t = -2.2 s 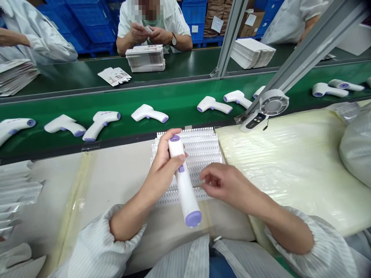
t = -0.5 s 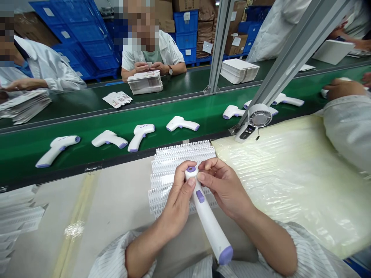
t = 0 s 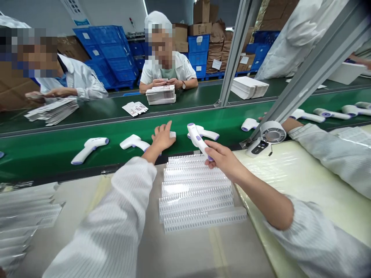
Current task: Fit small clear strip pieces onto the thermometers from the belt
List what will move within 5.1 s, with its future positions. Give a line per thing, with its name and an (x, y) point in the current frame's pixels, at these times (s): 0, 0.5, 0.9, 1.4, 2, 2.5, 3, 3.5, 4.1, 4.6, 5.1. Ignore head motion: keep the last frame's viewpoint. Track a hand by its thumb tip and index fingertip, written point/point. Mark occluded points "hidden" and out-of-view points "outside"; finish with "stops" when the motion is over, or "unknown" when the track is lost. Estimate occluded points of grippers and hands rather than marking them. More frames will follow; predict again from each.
white and purple thermometer: (199, 141) (185, 135) (230, 129) stops
white and purple thermometer: (166, 137) (142, 168) (186, 194) (200, 209) (229, 229) (231, 227) (190, 160) (172, 133) (241, 123) stops
white and purple thermometer: (89, 149) (89, 149) (89, 149) (89, 149) (89, 149) (89, 149) (89, 149) (142, 134) (169, 194) (177, 188) (220, 227)
small clear strip piece: hidden hidden hidden (214, 209) (213, 190) (212, 189) hidden hidden hidden hidden hidden
left hand: (178, 134)/(175, 124) (148, 146)/(145, 135) (186, 167)/(177, 149) (200, 180)/(194, 162) (212, 191)/(211, 176) (209, 185)/(211, 177) (170, 140)/(172, 130) (145, 130)/(138, 120) (172, 158)/(163, 140) (178, 165)/(173, 155) (208, 189)/(205, 164)
right hand: (204, 148)/(199, 144) (193, 150)/(188, 142) (214, 213)/(212, 219) (219, 213)/(220, 217) (213, 190)/(217, 194) (212, 188)/(217, 190) (198, 169)/(192, 164) (178, 143)/(178, 135) (214, 216)/(210, 221) (208, 225)/(211, 227) (209, 179)/(213, 187)

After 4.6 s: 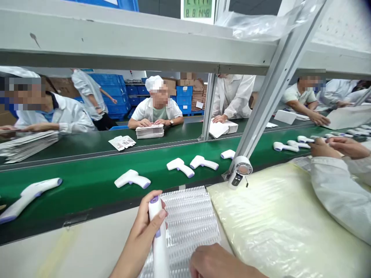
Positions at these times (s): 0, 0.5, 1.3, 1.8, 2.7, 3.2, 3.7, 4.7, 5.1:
white and purple thermometer: (159, 236) (198, 276) (206, 275) (207, 275) (149, 191) (204, 161) stops
white and purple thermometer: (29, 197) (29, 197) (29, 197) (29, 197) (29, 197) (111, 181) (145, 184) (206, 268) (209, 265)
small clear strip piece: hidden hidden hidden hidden hidden hidden (194, 267) (197, 225) (197, 224)
left hand: (162, 208)/(158, 197) (193, 235)/(190, 205) (196, 227)/(190, 207) (191, 221)/(193, 207) (135, 180)/(130, 173) (120, 178)/(119, 172) (145, 171)/(145, 156) (204, 226)/(197, 208) (198, 223)/(197, 208)
right hand: outside (191, 222)/(196, 231) (193, 226)/(198, 234) (193, 226)/(197, 232) (158, 203)/(152, 193) (169, 185)/(163, 183) (198, 271)/outside (198, 223)/(200, 230) (198, 222)/(199, 228)

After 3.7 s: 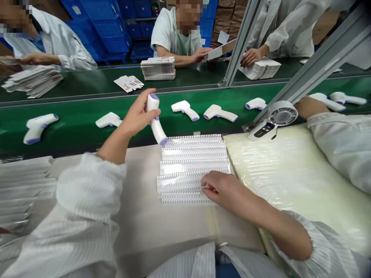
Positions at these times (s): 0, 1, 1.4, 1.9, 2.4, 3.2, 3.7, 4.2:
white and purple thermometer: (156, 120) (229, 197) (228, 194) (224, 195) (184, 134) (257, 101) stops
white and purple thermometer: (39, 127) (39, 127) (39, 127) (39, 127) (39, 127) (104, 117) (126, 128) (227, 205)
small clear strip piece: (203, 187) (214, 160) (214, 160) (214, 160) hidden hidden hidden hidden
left hand: (154, 108)/(152, 91) (222, 162)/(214, 147) (214, 159)/(212, 148) (212, 157)/(213, 153) (163, 122)/(159, 112) (119, 108)/(117, 107) (130, 115)/(112, 90) (222, 171)/(212, 148)
right hand: (207, 189)/(205, 194) (216, 159)/(217, 165) (215, 158)/(216, 163) (215, 157)/(220, 159) (193, 141)/(188, 130) (204, 167)/(201, 167) (204, 196)/(206, 205) (223, 165)/(225, 172)

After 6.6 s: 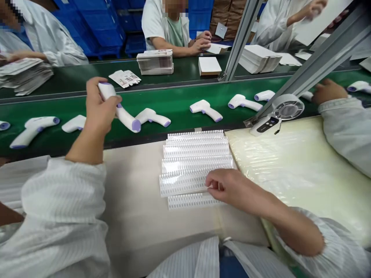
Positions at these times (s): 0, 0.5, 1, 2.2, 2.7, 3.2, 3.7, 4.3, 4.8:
white and purple thermometer: (119, 108) (188, 164) (250, 200) (193, 144) (173, 106) (249, 98) stops
white and purple thermometer: (34, 130) (34, 130) (34, 130) (34, 130) (104, 114) (123, 114) (180, 162) (226, 194) (226, 191)
small clear strip piece: hidden (202, 193) (214, 159) hidden hidden hidden hidden hidden hidden
left hand: (127, 96)/(109, 80) (190, 141)/(182, 123) (218, 165)/(211, 148) (168, 125)/(170, 117) (117, 113)/(109, 102) (124, 103)/(115, 96) (186, 137)/(177, 118) (213, 163)/(208, 143) (211, 156)/(207, 142)
right hand: (213, 189)/(211, 193) (213, 203)/(213, 210) (215, 157)/(217, 161) (197, 160)/(190, 148) (181, 122)/(174, 113) (208, 180)/(206, 185) (207, 199)/(206, 204) (215, 158)/(217, 161) (214, 158)/(217, 161)

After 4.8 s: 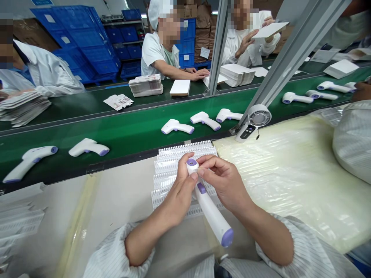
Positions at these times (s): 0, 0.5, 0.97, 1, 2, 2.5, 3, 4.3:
white and purple thermometer: (208, 201) (207, 199) (165, 145) (165, 139) (186, 126) stops
white and purple thermometer: (29, 162) (29, 162) (29, 162) (29, 162) (29, 162) (104, 141) (121, 135) (214, 193)
small clear strip piece: hidden hidden hidden hidden hidden hidden (190, 181) (201, 169)
left hand: (195, 168)/(194, 155) (192, 168)/(193, 158) (149, 143)/(144, 132) (147, 143)/(141, 132) (138, 148)/(133, 139) (117, 133)/(104, 133) (132, 134)/(120, 123) (199, 167)/(203, 159)
right hand: (197, 170)/(200, 173) (199, 164)/(212, 166) (179, 149)/(174, 142) (178, 144)/(173, 137) (196, 206)/(193, 211) (195, 209)/(195, 217) (191, 185)/(193, 183) (202, 169)/(206, 172)

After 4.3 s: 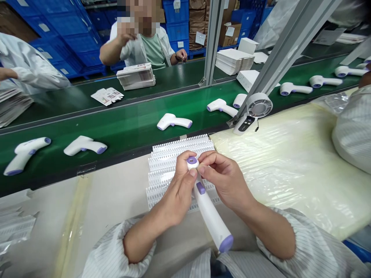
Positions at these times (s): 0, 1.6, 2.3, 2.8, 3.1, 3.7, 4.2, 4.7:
white and purple thermometer: (207, 203) (189, 110) stops
white and purple thermometer: (26, 153) (26, 153) (87, 134) (119, 153) (199, 200) (207, 198) (205, 200) (167, 160)
small clear strip piece: hidden (186, 201) (185, 185) (183, 165) (195, 156) (194, 158) (195, 155) hidden
left hand: (193, 167)/(198, 157) (137, 139)/(136, 134) (103, 136)/(96, 122) unknown
right hand: (196, 169)/(201, 171) (191, 204)/(188, 207) (185, 230)/(181, 236) (185, 171)/(191, 170) (195, 156)/(199, 160) (194, 156)/(198, 161) (195, 153)/(205, 152) (177, 174)/(171, 154)

